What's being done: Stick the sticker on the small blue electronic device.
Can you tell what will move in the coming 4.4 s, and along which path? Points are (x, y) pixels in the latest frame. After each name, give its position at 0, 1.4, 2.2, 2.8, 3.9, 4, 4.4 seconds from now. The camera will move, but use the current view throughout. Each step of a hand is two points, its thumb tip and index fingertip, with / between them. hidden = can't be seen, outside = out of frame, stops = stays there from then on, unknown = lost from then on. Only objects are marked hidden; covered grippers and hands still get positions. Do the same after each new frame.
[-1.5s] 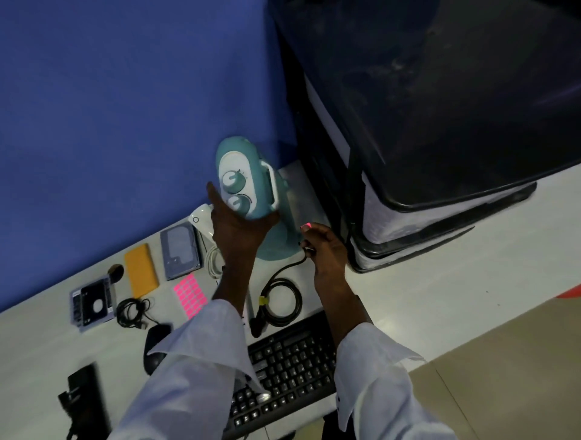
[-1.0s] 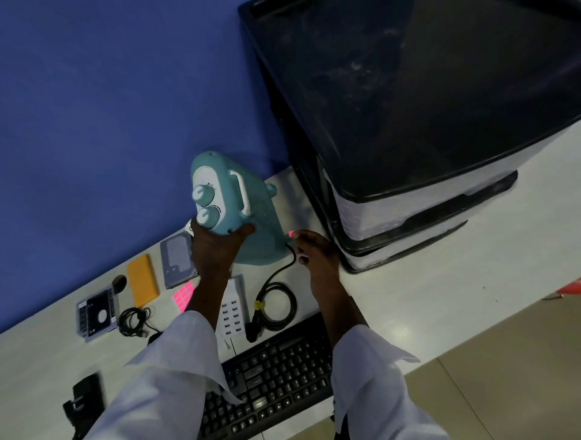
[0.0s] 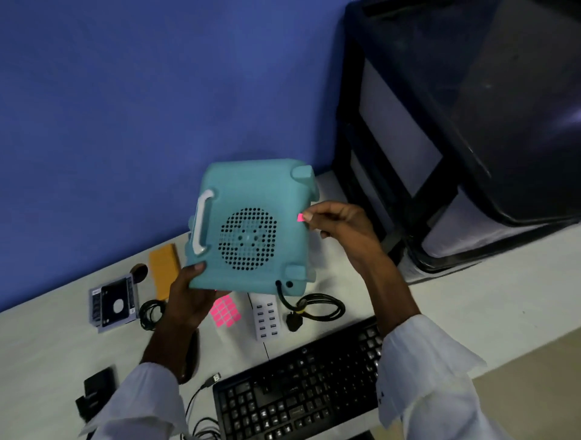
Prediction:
teal fan heater: (252, 227) (251, 240) (275, 215) (299, 203) (321, 198) stops
coiled black power cord: (318, 308) (286, 325) (306, 304) (306, 304) (305, 305) (304, 306) (319, 310)
small pink sticker: (300, 218) (294, 230) hidden hidden hidden hidden hidden
left hand: (204, 264)/(218, 246) (212, 277)/(228, 268) (280, 231)/(247, 221) (334, 225)/(277, 203) (292, 308)/(284, 279) (291, 303)/(284, 278) (301, 305)/(304, 297)
right hand: (304, 219)/(305, 215) (292, 225)/(305, 219) (323, 237)/(336, 232) (338, 240)/(351, 240) (319, 298)/(323, 289) (320, 298)/(323, 288) (330, 297)/(332, 287)

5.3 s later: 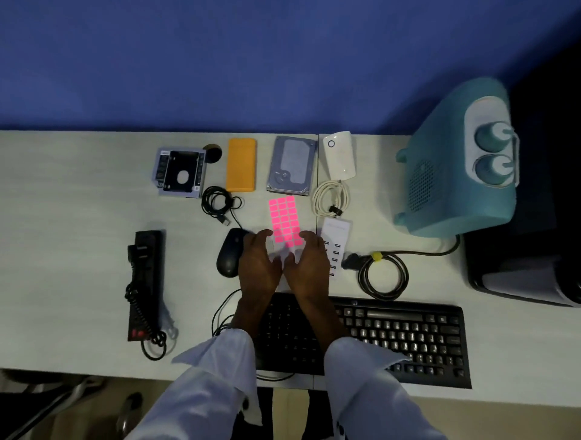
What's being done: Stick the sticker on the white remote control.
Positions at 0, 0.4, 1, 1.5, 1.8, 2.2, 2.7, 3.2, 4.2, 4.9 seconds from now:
sheet of pink stickers: (286, 224) (281, 225) (280, 219) (275, 228) (277, 224) (304, 226) stops
small pink sticker: hidden hidden hidden hidden hidden hidden (328, 195) (345, 154) (341, 148) (342, 146)
left hand: (283, 253)/(272, 234) (282, 251)/(277, 239) (270, 241)/(273, 238) (271, 247)/(275, 240) (270, 246)/(274, 235) (271, 234)/(270, 223) (323, 195)/(325, 193) (339, 153)/(329, 136) unknown
right hand: (288, 254)/(299, 237) (279, 247)/(297, 233) (276, 241)/(293, 230) (281, 241)/(283, 238) (289, 237)/(286, 234) (308, 226)/(306, 219) (331, 203)/(332, 193) (346, 155)/(348, 150) (340, 145)/(359, 144) (309, 235)/(310, 229)

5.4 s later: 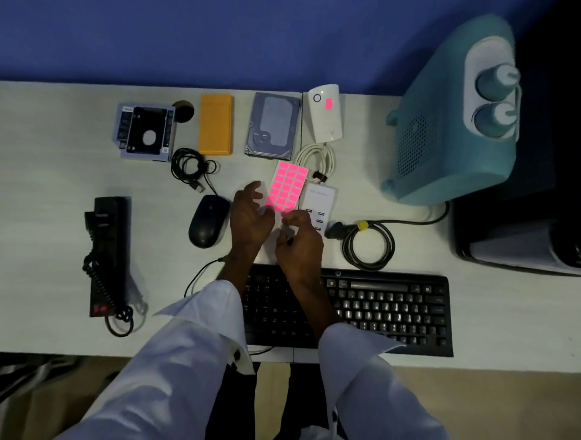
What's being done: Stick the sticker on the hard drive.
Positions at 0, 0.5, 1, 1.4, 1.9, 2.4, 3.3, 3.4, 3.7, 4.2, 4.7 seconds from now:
sheet of pink stickers: (286, 191) (288, 190) (275, 194) (276, 192) (270, 192) (272, 187) (275, 192) stops
small pink sticker: hidden hidden hidden hidden hidden hidden (270, 172) (269, 169) (264, 133) (263, 94) (261, 91)
left hand: (272, 209)/(260, 186) (278, 201)/(270, 198) (271, 212)/(271, 205) (271, 210)/(269, 204) (269, 206)/(267, 203) (268, 206)/(267, 200) (266, 179)/(270, 176) (264, 173)/(267, 171) (261, 137)/(265, 139) (257, 109)/(259, 102) (260, 115)/(261, 110)
right hand: (283, 231)/(286, 219) (285, 234)/(289, 216) (272, 221)/(286, 217) (272, 219)/(283, 217) (269, 216)/(280, 212) (270, 218)/(275, 218) (278, 179)/(277, 172) (275, 174)/(277, 165) (269, 144)/(269, 143) (269, 97)/(270, 107) (266, 92)/(287, 95)

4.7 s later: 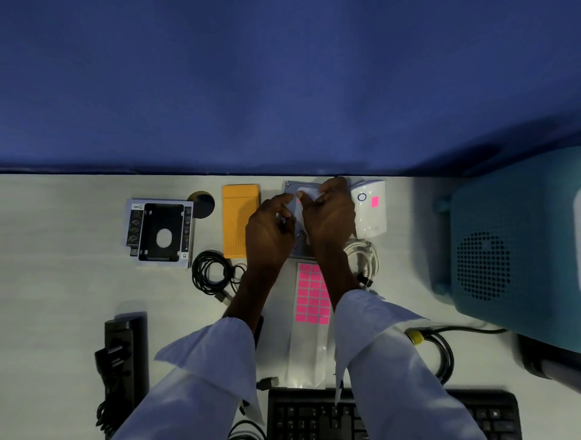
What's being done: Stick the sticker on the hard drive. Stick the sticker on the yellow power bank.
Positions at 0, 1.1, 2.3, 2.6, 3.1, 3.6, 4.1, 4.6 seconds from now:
sheet of pink stickers: (313, 297) (313, 297) (301, 300) (298, 305) (298, 306) (297, 308) (305, 301) (305, 301)
small pink sticker: hidden hidden hidden hidden hidden hidden (313, 327) (262, 288)
left hand: (293, 211)/(293, 202) (299, 354)/(288, 334) (307, 344)/(290, 328) (310, 347)/(287, 323) (303, 335)/(302, 323) (303, 335)/(301, 322) (298, 325)/(289, 312) (255, 293)/(258, 290)
right hand: (301, 186)/(324, 186) (316, 361)/(324, 338) (312, 350)/(330, 325) (315, 346)/(324, 332) (315, 344)/(319, 335) (316, 334)/(314, 331) (313, 325)/(314, 319) (266, 288)/(264, 286)

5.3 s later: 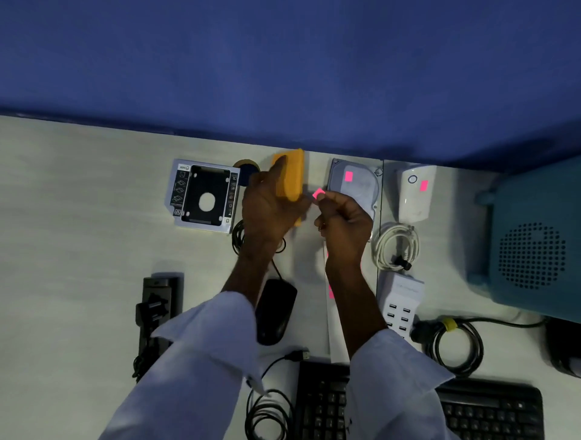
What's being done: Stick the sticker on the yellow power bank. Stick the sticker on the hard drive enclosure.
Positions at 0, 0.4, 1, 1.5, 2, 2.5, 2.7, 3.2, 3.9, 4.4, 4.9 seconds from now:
sheet of pink stickers: (331, 290) (331, 290) (331, 290) (331, 290) (331, 290) (331, 290) (331, 290) (331, 290) (346, 279) (338, 277) (352, 269)
yellow power bank: (290, 177) (279, 196) (280, 204) (288, 183) (292, 188) (292, 196) stops
small pink sticker: (319, 193) (286, 186) hidden hidden hidden hidden hidden hidden hidden hidden hidden
left hand: (301, 189)/(277, 159) (259, 195)/(283, 186) (260, 204)/(282, 194) (305, 197)/(284, 171) (317, 207)/(292, 180) (346, 312)/(335, 281) (342, 318)/(332, 285) (337, 321)/(321, 289) (338, 305)/(343, 303) (333, 302)/(340, 306) (334, 306)/(337, 303)
right hand: (320, 198)/(320, 194) (289, 188)/(295, 181) (279, 191)/(309, 183) (322, 229)/(337, 218) (354, 262)/(369, 248) (356, 321)/(367, 306) (356, 327)/(367, 305) (352, 330)/(363, 305) (344, 320)/(353, 306) (358, 313)/(351, 311) (350, 314)/(347, 308)

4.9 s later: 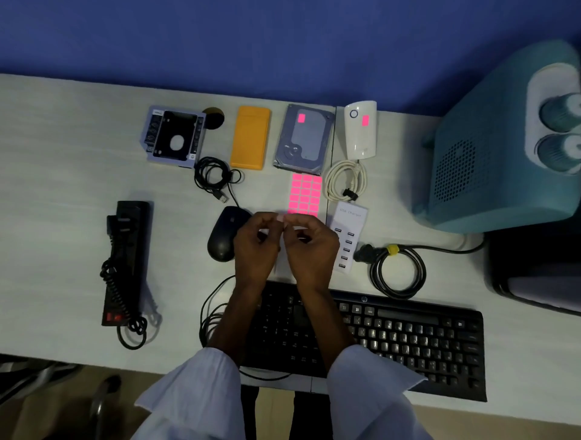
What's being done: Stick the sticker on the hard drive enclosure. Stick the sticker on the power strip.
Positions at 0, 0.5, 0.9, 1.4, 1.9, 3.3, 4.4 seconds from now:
silver and black hard drive enclosure: (173, 136) (173, 136) (173, 136) (164, 121) (166, 136) (170, 128) (175, 133)
small pink sticker: (281, 219) (241, 210) (207, 161) (204, 133) (154, 121) hidden hidden
left hand: (277, 219)/(280, 217) (231, 205)/(235, 210) (190, 148)/(163, 132) (176, 120)/(162, 98) (135, 114)/(181, 125) (202, 137)/(166, 114) (286, 232)/(280, 217)
right hand: (290, 225)/(287, 219) (243, 211)/(242, 209) (212, 163)/(210, 160) (204, 137)/(206, 128) (160, 123)/(156, 108) (211, 168)/(222, 155) (299, 236)/(307, 211)

